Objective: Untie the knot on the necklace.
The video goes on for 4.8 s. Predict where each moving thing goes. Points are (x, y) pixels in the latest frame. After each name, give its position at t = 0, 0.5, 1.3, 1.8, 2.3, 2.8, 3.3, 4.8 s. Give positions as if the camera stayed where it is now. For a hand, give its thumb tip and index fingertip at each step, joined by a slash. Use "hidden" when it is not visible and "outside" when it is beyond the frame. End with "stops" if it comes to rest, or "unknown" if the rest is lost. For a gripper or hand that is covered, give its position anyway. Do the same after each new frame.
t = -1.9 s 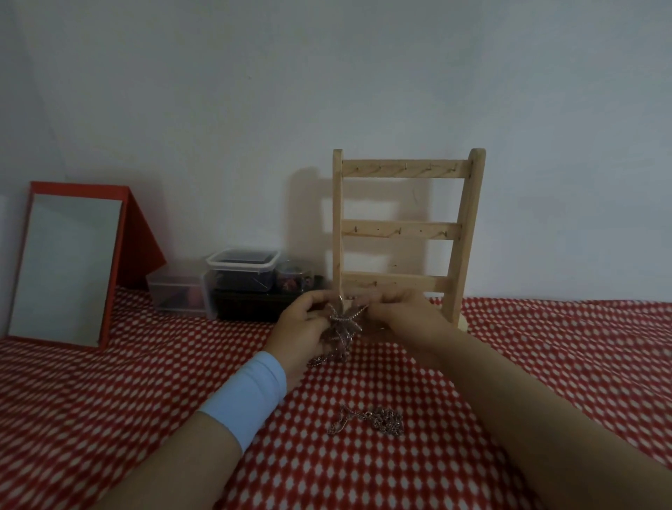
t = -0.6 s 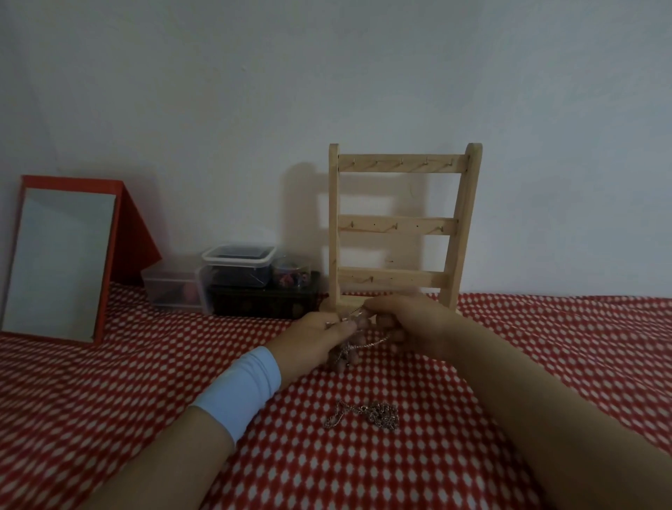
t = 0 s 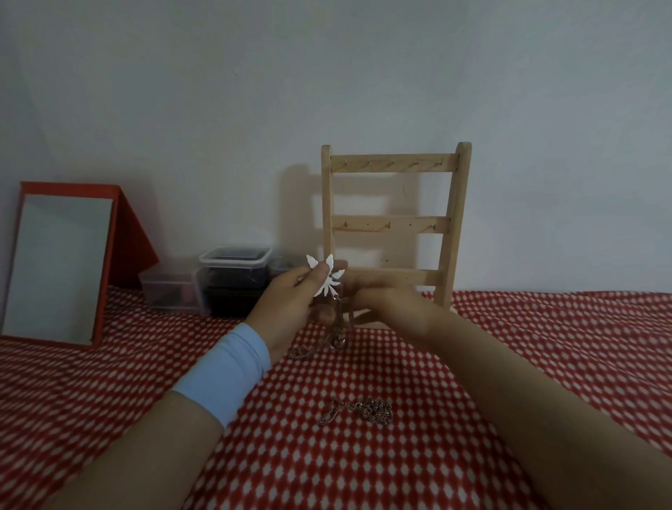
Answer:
tangled silver necklace with leaf pendant: (332, 310) (339, 300) (331, 328) (323, 298) (322, 345) (352, 341) (347, 347) (344, 352)
left hand: (326, 262)/(347, 268) (299, 251)/(321, 250) (333, 294)/(335, 292) (301, 240)/(308, 245) (271, 309)/(272, 317) (348, 383)/(346, 379) (329, 340)/(334, 340) (257, 345)/(254, 347)
right hand: (348, 301)/(324, 288) (364, 275)/(353, 289) (344, 305)/(343, 315) (327, 324)/(311, 321) (351, 332)/(335, 327) (360, 420)/(361, 407) (355, 345)/(346, 332) (372, 322)/(360, 327)

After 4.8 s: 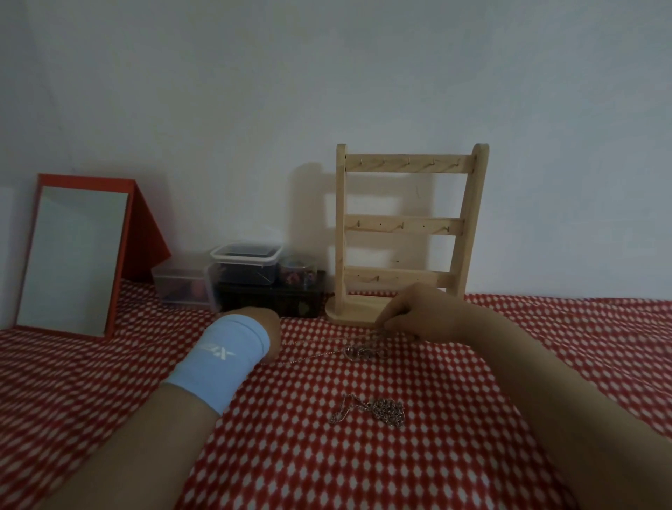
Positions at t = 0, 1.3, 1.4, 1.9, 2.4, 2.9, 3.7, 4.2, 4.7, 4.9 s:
tangled silver necklace with leaf pendant: (355, 351) (355, 335) (357, 343) (358, 343) (362, 339) (359, 333) (358, 332) (362, 331) (351, 341) (348, 344)
left hand: (267, 342)/(263, 344) (347, 303)/(354, 318) (349, 307)/(356, 320) (355, 322)/(358, 337) (354, 301)/(359, 311) (342, 288)/(346, 312) (322, 282)/(323, 286) (358, 313)/(360, 312) (350, 322)/(357, 334) (346, 313)/(350, 331)
right hand: (383, 322)/(371, 327) (356, 294)/(350, 314) (356, 306)/(354, 319) (364, 311)/(362, 314) (361, 297)/(354, 305) (363, 293)/(358, 307) (354, 309)/(351, 326) (358, 302)/(357, 310) (359, 311)/(358, 309) (350, 317)/(350, 324)

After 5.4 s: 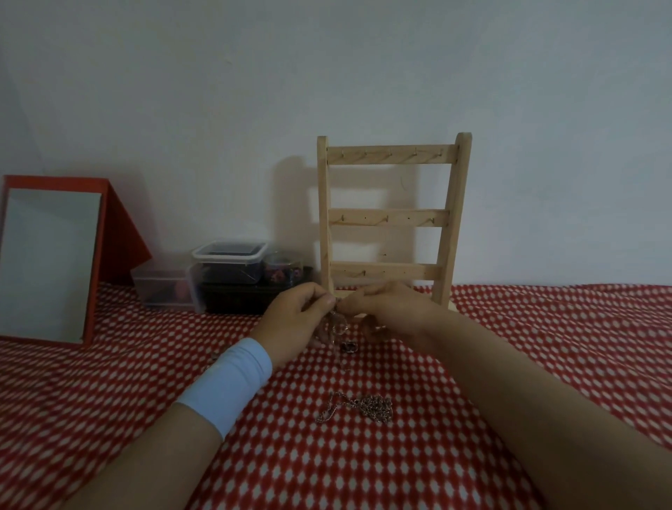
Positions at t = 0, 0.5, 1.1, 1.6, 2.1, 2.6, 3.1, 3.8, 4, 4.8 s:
tangled silver necklace with leaf pendant: (338, 332) (341, 305) (361, 331) (364, 343) (349, 349) (342, 351) (343, 340) (346, 338) (342, 339) (367, 340)
left hand: (330, 296)/(336, 309) (315, 289)/(329, 299) (337, 319)/(338, 332) (320, 349)/(335, 362) (305, 336)/(308, 342) (250, 341)/(244, 340) (343, 300)/(356, 299) (336, 280)/(341, 280) (347, 271)/(352, 271) (358, 287)/(360, 303)
right hand: (338, 303)/(336, 315) (354, 285)/(346, 298) (367, 276)/(370, 287) (391, 324)/(399, 325) (358, 335)/(351, 333) (372, 268)/(360, 282) (379, 254)/(367, 265) (351, 287)/(341, 296) (354, 277)/(342, 281) (360, 289)/(354, 297)

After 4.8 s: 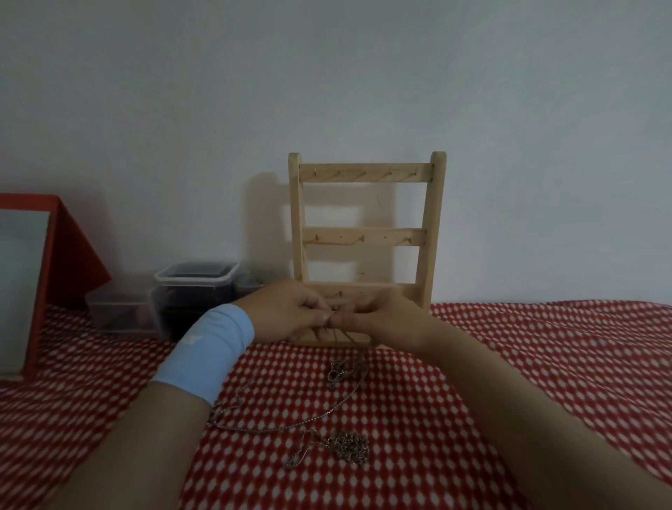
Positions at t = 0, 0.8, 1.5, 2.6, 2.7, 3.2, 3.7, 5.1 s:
tangled silver necklace with leaf pendant: (342, 369) (330, 369) (327, 373) stops
left hand: (333, 311)/(334, 329) (323, 286)/(321, 296) (324, 305)/(328, 319) (334, 308)/(336, 313) (332, 311)/(336, 317) (340, 304)/(342, 301) (332, 316)/(340, 314) (330, 323)/(334, 308)
right hand: (334, 314)/(328, 321) (332, 289)/(328, 306) (327, 312)/(331, 329) (339, 296)/(334, 320) (335, 298)/(330, 324) (340, 301)/(322, 319) (330, 303)/(318, 322) (334, 324)/(328, 324)

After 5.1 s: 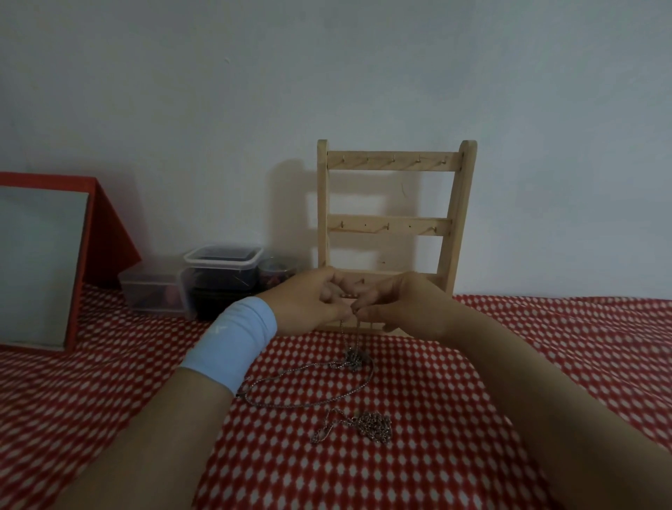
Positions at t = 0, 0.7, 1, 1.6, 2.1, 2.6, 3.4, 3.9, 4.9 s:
tangled silver necklace with leaf pendant: (352, 359) (351, 359) (362, 347) (356, 349) (340, 349) (273, 356) (304, 353) (301, 351) (314, 346)
left hand: (354, 309)/(358, 295) (359, 286)/(354, 313) (350, 279)/(346, 304) (346, 302)/(348, 301) (338, 380)/(339, 380) (229, 311)/(233, 323) (318, 333)/(317, 330) (307, 313)/(299, 341) (313, 299)/(315, 316)
right hand: (358, 309)/(353, 310) (364, 288)/(355, 305) (360, 284)/(362, 305) (372, 277)/(374, 301) (365, 361)/(340, 359) (331, 352)/(324, 342) (323, 322)/(318, 332) (317, 313)/(313, 310) (318, 318)/(315, 324)

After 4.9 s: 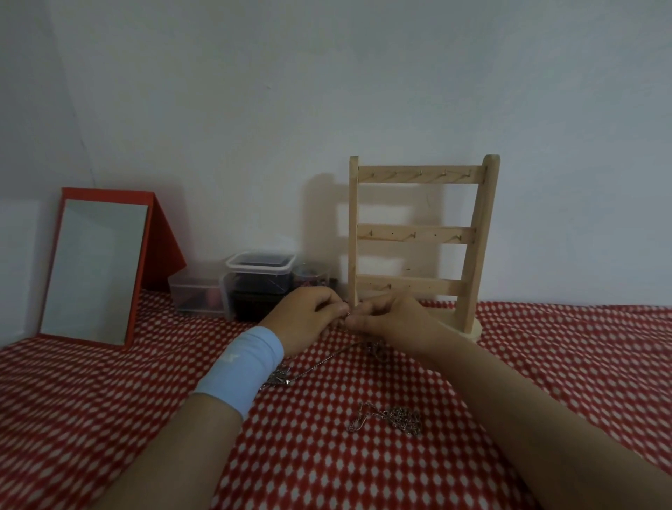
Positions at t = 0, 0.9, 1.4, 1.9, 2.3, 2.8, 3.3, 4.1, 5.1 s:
tangled silver necklace with leaf pendant: (346, 345) (343, 345) (345, 351) (345, 328) (330, 324) (325, 328) (314, 333) (306, 386) (320, 371)
left hand: (346, 302)/(348, 317) (347, 300)/(350, 308) (344, 319)/(347, 328) (319, 300)/(331, 318) (307, 311)/(311, 310) (301, 311)/(306, 311) (283, 312)/(282, 309) (273, 392)/(253, 418) (318, 374)/(315, 349)
right hand: (350, 319)/(347, 325) (352, 310)/(349, 320) (344, 325)/(341, 323) (364, 316)/(359, 330) (389, 311)/(398, 319) (373, 288)/(344, 280) (385, 279)/(361, 289) (382, 382)/(394, 387) (313, 354)/(317, 371)

